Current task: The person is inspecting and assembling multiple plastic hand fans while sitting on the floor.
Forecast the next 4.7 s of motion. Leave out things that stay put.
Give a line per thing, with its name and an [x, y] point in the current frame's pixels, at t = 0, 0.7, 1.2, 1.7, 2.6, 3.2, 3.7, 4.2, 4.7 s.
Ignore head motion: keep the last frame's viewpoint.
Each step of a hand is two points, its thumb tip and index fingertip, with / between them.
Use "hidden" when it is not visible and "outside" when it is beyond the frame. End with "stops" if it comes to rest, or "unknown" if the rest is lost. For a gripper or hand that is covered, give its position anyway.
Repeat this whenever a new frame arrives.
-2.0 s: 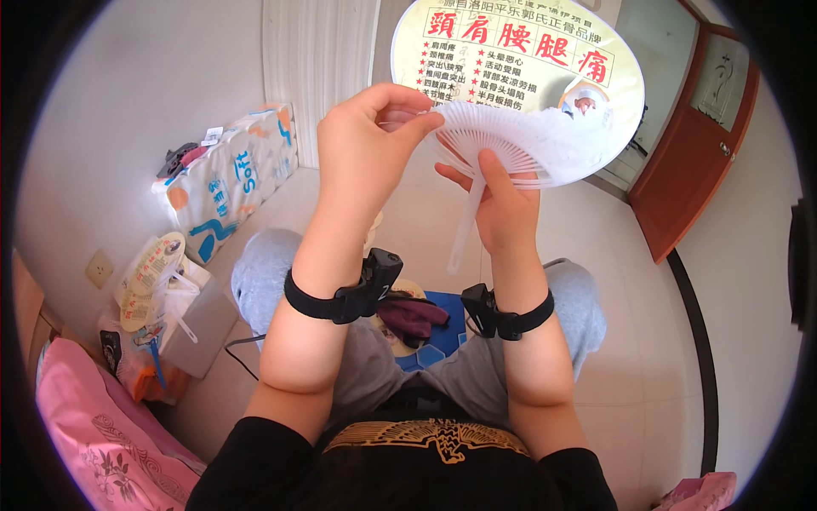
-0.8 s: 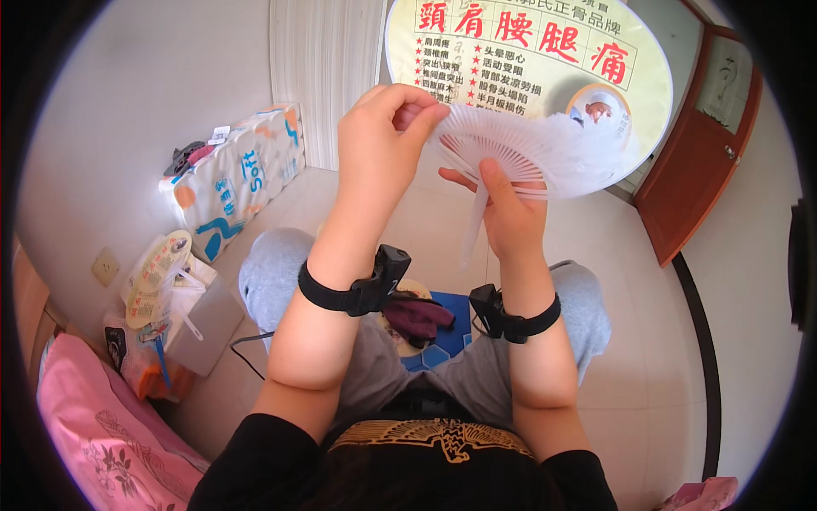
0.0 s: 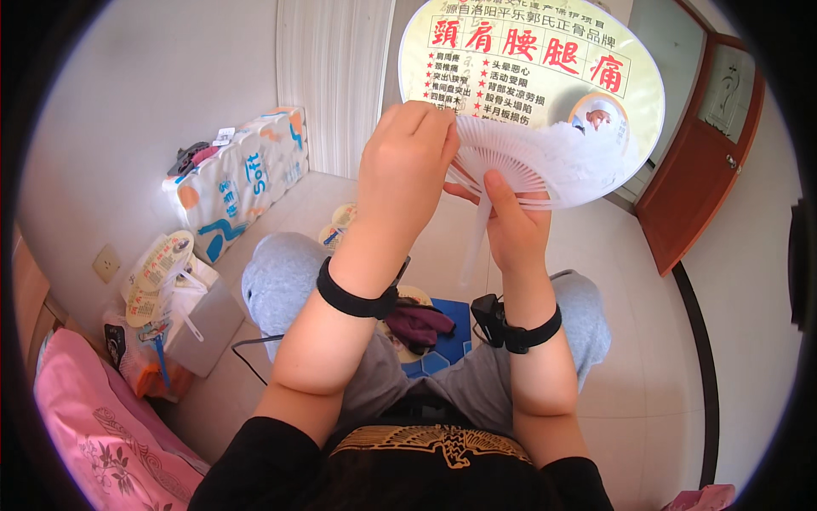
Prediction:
right hand: [497, 166]/[491, 127] [505, 162]/[496, 128] [509, 162]/[497, 127] [504, 166]/[497, 127] [511, 168]/[501, 133] [518, 166]/[514, 131] [505, 168]/[500, 130] [506, 171]/[505, 134] [513, 165]/[510, 131]

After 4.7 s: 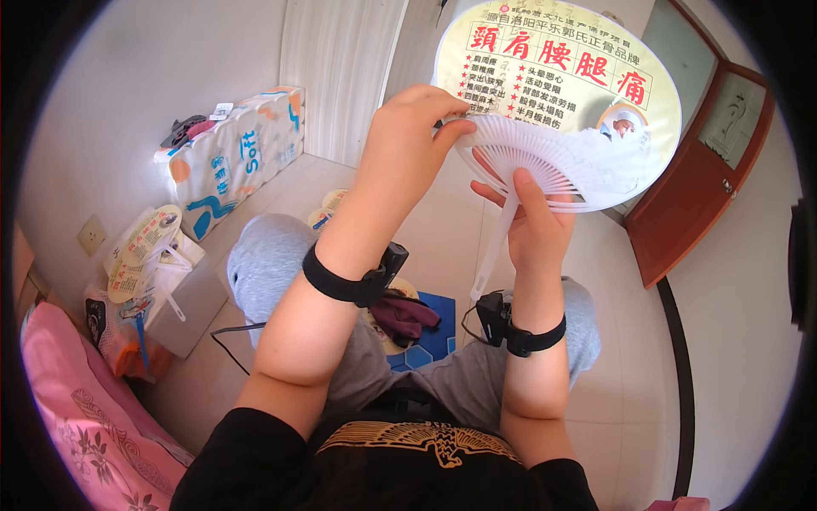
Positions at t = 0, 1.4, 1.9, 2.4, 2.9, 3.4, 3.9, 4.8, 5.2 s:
oval printed hand fan with white handle: [553, 111] [537, 110] [528, 114] [517, 101] [519, 114] [509, 112] [514, 122] [538, 119] [538, 115]
torn scrap of printed paper: hidden hidden hidden [434, 99] [346, 0] [390, 63] [501, 168] stops
left hand: [464, 122]/[463, 102] [461, 127]/[469, 105] [454, 116]/[451, 109] [424, 85]/[416, 85] outside [379, 49]/[394, 38] [496, 148]/[498, 137] [478, 150]/[490, 133] [467, 134]/[491, 110]
right hand: [524, 166]/[523, 132] [528, 168]/[522, 137] [514, 172]/[508, 136] [501, 177]/[496, 139] [517, 177]/[510, 145] [510, 173]/[504, 142] [508, 165]/[501, 136] [512, 161]/[515, 137] [512, 160]/[516, 135]

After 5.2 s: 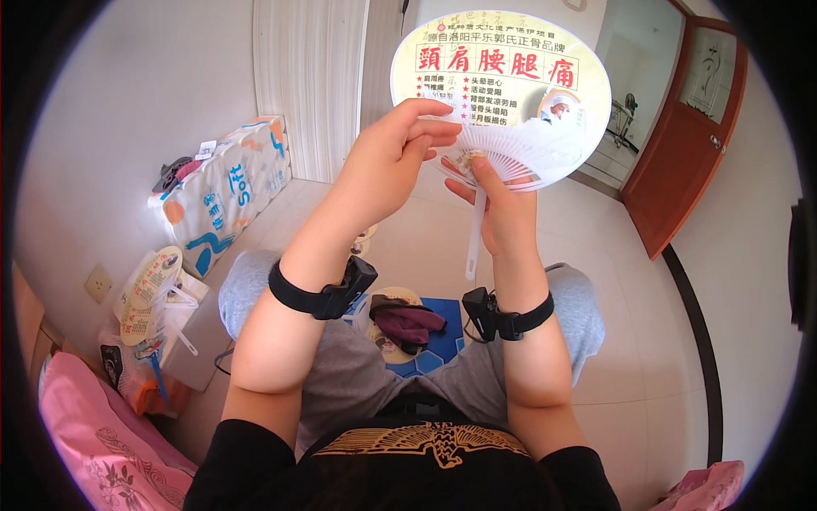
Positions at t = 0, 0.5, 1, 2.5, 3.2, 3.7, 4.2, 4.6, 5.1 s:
oval printed hand fan with white handle: [499, 106] [489, 103] [479, 102] [491, 101] [491, 102] [490, 101] [500, 100] [545, 103] [491, 106]
torn scrap of printed paper: [468, 161] [466, 163] [470, 163] [477, 157] [476, 156] [474, 156] [466, 163] [512, 150] [468, 158]
left hand: [429, 138]/[449, 110] [447, 156]/[456, 122] [458, 164]/[460, 138] [459, 150]/[470, 158] [454, 151]/[462, 146] [464, 162]/[462, 139] [464, 182]/[470, 126] [444, 126]/[403, 78] [500, 188]/[497, 135]
right hand: [479, 155]/[481, 130] [479, 156]/[478, 129] [484, 156]/[476, 132] [486, 150]/[475, 133] [485, 154]/[477, 131] [483, 152]/[478, 129] [481, 164]/[483, 129] [520, 149]/[519, 128] [478, 154]/[469, 140]

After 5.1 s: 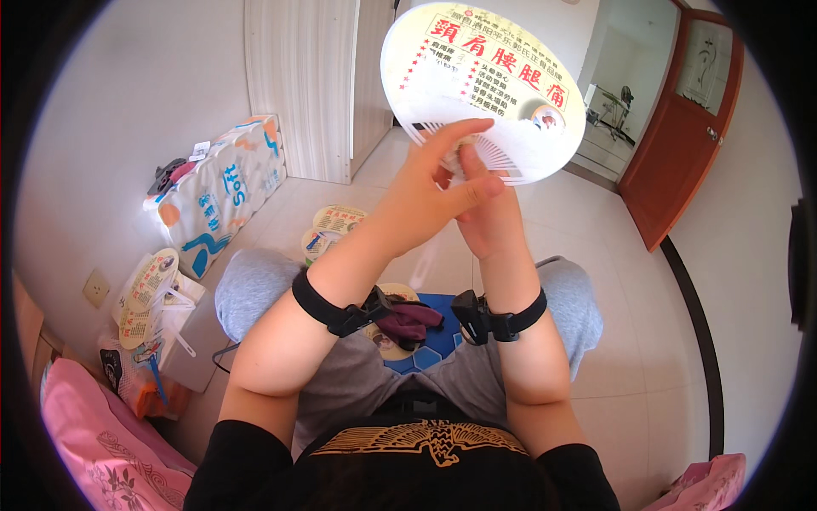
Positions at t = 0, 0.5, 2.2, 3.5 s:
oval printed hand fan with white handle: [481, 98] [466, 100] [491, 100] [470, 83]
torn scrap of printed paper: [460, 152] hidden hidden [440, 169]
left hand: [491, 181]/[487, 128] [458, 140]/[466, 126] [479, 171]/[495, 152] [444, 132]/[467, 128]
right hand: [468, 147]/[459, 133] [560, 147]/[573, 141] [503, 159]/[512, 152] [485, 182]/[468, 156]

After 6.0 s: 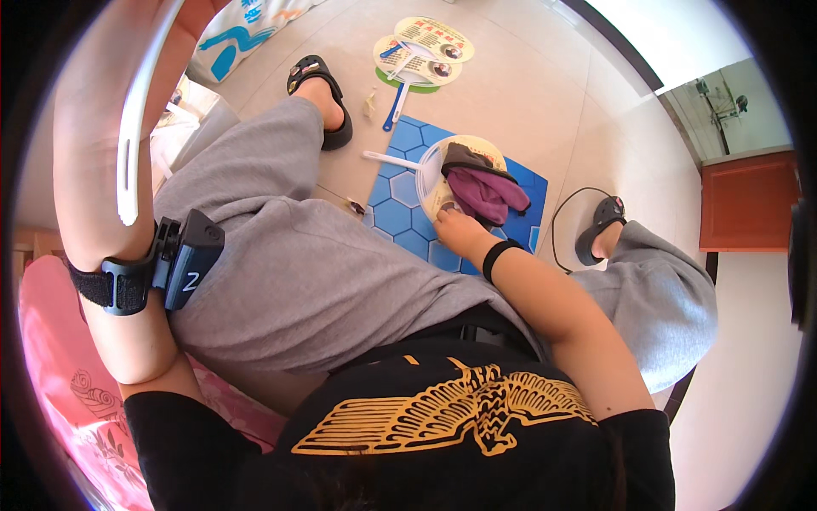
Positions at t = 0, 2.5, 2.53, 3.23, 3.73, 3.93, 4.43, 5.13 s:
oval printed hand fan with white handle: [143, 70] [176, 49] [182, 47] hidden hidden hidden hidden hidden
torn scrap of printed paper: [449, 208] hidden hidden [663, 50] [729, 116] [722, 98] [728, 100] [738, 111]
right hand: [445, 231]/[442, 225] [446, 228]/[445, 220] [447, 230]/[445, 222] [701, 43]/[695, 28] [754, 120]/[752, 111] [749, 115]/[746, 104] [754, 135]/[757, 121] [750, 133]/[760, 128]

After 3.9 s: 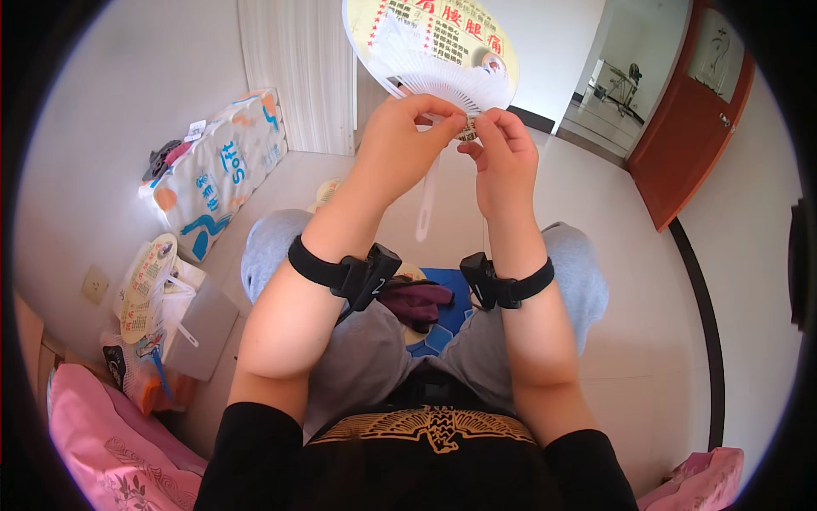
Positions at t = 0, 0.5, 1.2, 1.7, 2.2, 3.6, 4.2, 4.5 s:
oval printed hand fan with white handle: [431, 50] [439, 55] [450, 67] [462, 31] [496, 47] [436, 31] [438, 35] [460, 41]
torn scrap of printed paper: [467, 129] [469, 126] [479, 126] [480, 156] [475, 163] [484, 165] [467, 179] [462, 174]
left hand: [456, 122]/[453, 116] [451, 117]/[449, 109] [471, 125]/[461, 110] [460, 99]/[468, 73] [472, 124]/[462, 83] [480, 162]/[465, 70] [469, 158]/[458, 71] [462, 155]/[461, 77]
right hand: [483, 118]/[481, 112] [494, 127]/[496, 112] [489, 131]/[500, 115] [496, 139]/[511, 117] [486, 147]/[495, 128] [498, 148]/[495, 132] [488, 170]/[479, 156] [481, 168]/[475, 152]

